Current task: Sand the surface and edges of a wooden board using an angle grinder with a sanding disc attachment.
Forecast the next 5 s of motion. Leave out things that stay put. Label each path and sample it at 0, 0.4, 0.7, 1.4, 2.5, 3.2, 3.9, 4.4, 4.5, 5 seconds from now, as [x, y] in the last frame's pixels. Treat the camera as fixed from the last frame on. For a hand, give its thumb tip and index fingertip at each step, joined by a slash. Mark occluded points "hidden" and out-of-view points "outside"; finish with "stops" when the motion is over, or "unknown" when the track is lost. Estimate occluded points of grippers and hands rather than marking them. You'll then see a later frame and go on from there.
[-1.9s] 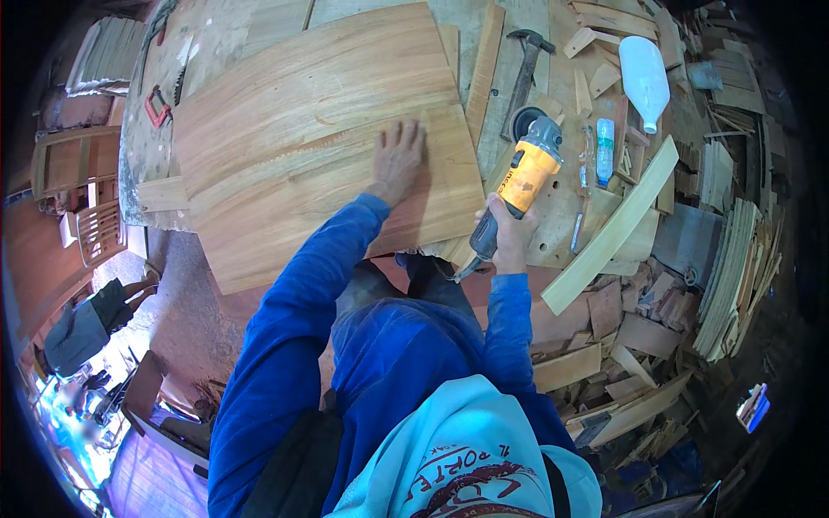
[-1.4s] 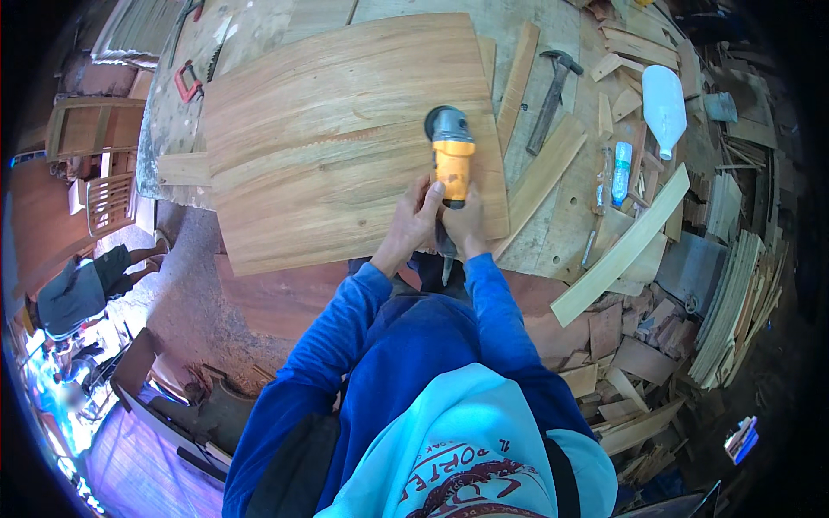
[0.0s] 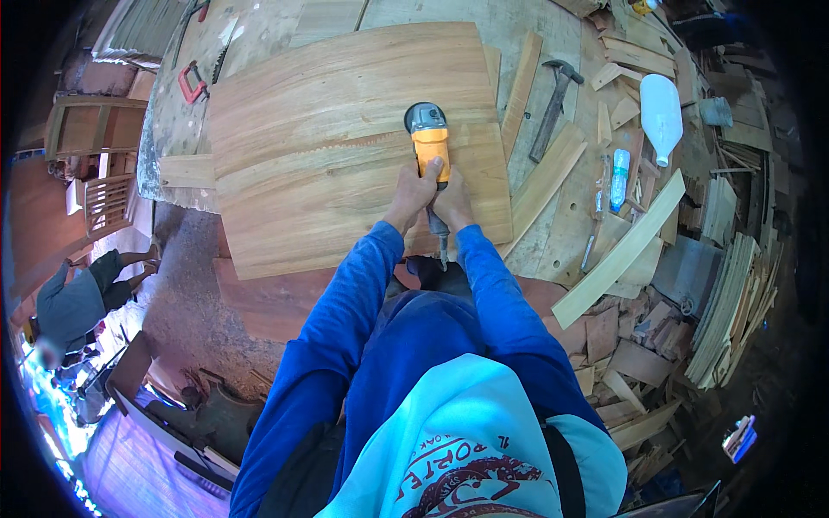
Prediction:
yellow angle grinder with sanding disc: [431, 158] [453, 160] [427, 158] [344, 170] [403, 165] [342, 174] [397, 164] [437, 160] [449, 160] [457, 161]
left hand: [438, 159]/[434, 169] [460, 160]/[449, 169] [436, 159]/[425, 170] [349, 171]/[354, 179] [410, 165]/[403, 169] [348, 173]/[355, 182] [405, 163]/[401, 175] [448, 161]/[440, 172] [457, 162]/[448, 175] [465, 163]/[451, 174]
right hand: [422, 187]/[442, 175] [439, 189]/[457, 178] [420, 190]/[436, 177] [348, 202]/[364, 181] [394, 187]/[404, 179] [348, 205]/[365, 184] [392, 196]/[410, 180] [430, 192]/[447, 180] [435, 194]/[452, 182] [444, 193]/[460, 182]

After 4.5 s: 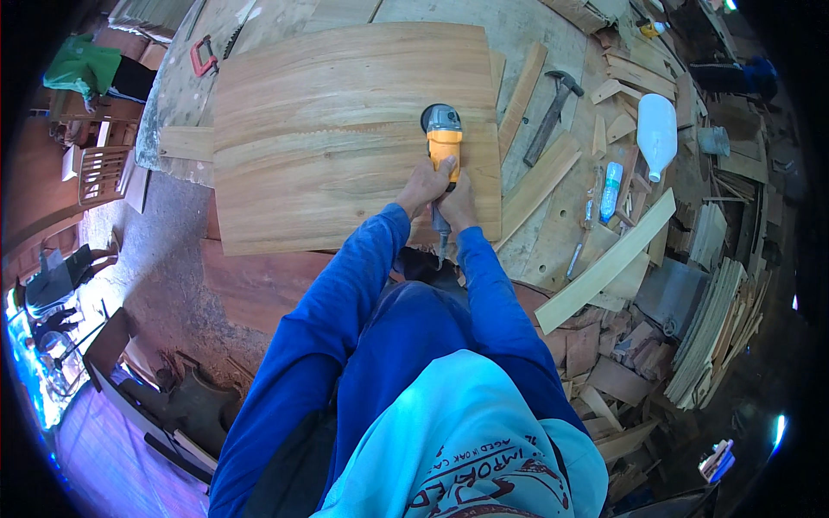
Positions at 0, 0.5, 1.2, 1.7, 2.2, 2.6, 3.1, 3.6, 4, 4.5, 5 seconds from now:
yellow angle grinder with sanding disc: [444, 155] [452, 157] [346, 162] [334, 161] [381, 155] [426, 155] [370, 164] [315, 168] [343, 162] [376, 158] [402, 155]
left hand: [452, 157]/[442, 170] [460, 159]/[445, 170] [354, 162]/[354, 172] [340, 164]/[344, 172] [385, 159]/[382, 170] [428, 159]/[420, 169] [373, 168]/[374, 176] [319, 171]/[326, 177] [349, 166]/[350, 174] [384, 163]/[379, 172] [408, 161]/[399, 169]
right hand: [427, 188]/[445, 178] [437, 188]/[453, 178] [353, 193]/[366, 175] [336, 196]/[354, 177] [374, 191]/[393, 175] [408, 189]/[425, 178] [367, 200]/[383, 182] [316, 203]/[335, 182] [339, 198]/[358, 179] [371, 194]/[390, 179] [391, 191]/[405, 179]

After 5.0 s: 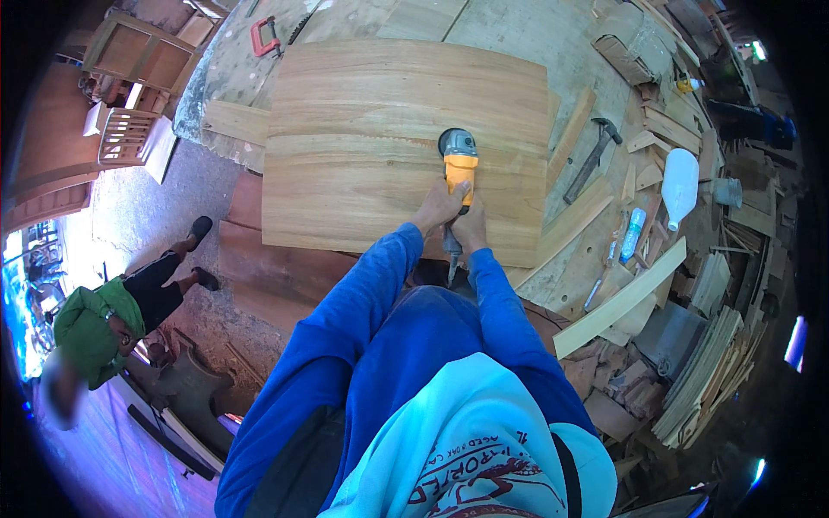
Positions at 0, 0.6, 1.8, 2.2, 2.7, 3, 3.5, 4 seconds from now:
yellow angle grinder with sanding disc: [459, 176] [386, 167] [314, 166] [392, 150] [505, 165] [571, 177] [573, 166] [577, 163]
left hand: [466, 183]/[452, 188] [389, 168]/[388, 175] [317, 167]/[324, 169] [388, 177]/[367, 154] [470, 197]/[471, 175] [382, 211]/[380, 205] [370, 210]/[368, 206] [368, 210]/[368, 206]
right hand: [444, 208]/[457, 199] [378, 201]/[399, 189] [317, 196]/[334, 179] [375, 176]/[392, 170] [489, 178]/[496, 172] [542, 177]/[542, 187] [549, 157]/[544, 169] [556, 155]/[548, 167]

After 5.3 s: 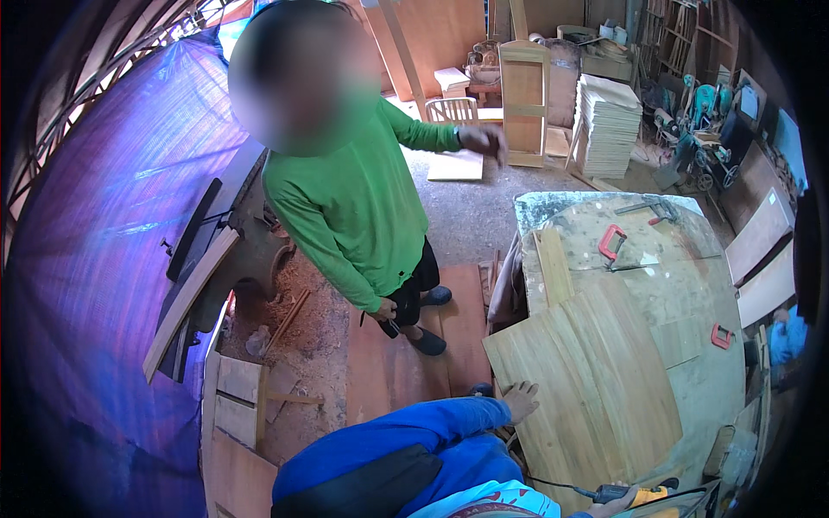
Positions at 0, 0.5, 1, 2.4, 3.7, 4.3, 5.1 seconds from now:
yellow angle grinder with sanding disc: [640, 495] [634, 509] outside outside outside [633, 517] [626, 487]
right hand: [639, 476]/[628, 482] [621, 496]/[614, 502] [631, 504]/[620, 510] outside [627, 510]/[622, 513] [628, 506]/[622, 509] [618, 479]/[614, 482]

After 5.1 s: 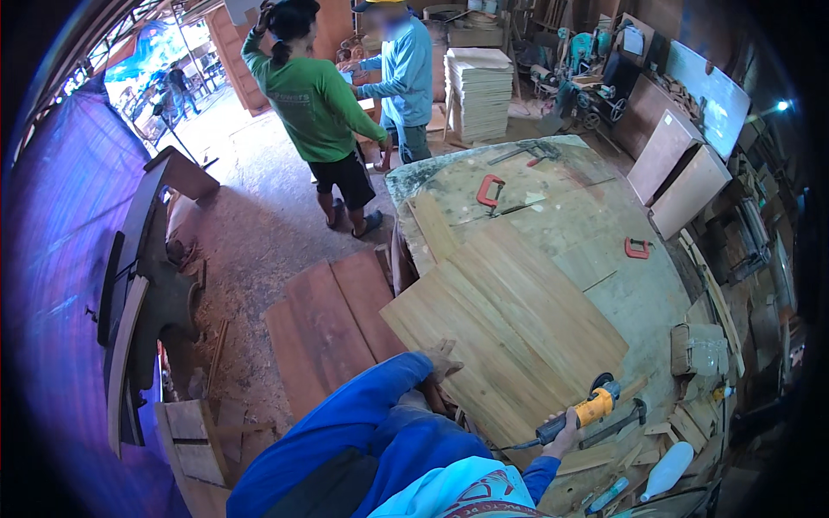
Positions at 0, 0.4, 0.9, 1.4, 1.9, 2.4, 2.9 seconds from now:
yellow angle grinder with sanding disc: [586, 412] [574, 401] [567, 394] [551, 382] [520, 357] [489, 335] [508, 356]
left hand: [446, 374]/[463, 364] [443, 375]/[460, 366] [452, 377]/[457, 372] [458, 370]/[461, 367] [520, 356]/[517, 373] [500, 353]/[498, 349] [473, 372]/[475, 349]
right hand: [572, 407]/[570, 412] [561, 399]/[561, 402] [556, 389]/[552, 393] [545, 377]/[537, 381] [513, 361]/[507, 364] [473, 375]/[488, 366] [495, 379]/[490, 379]

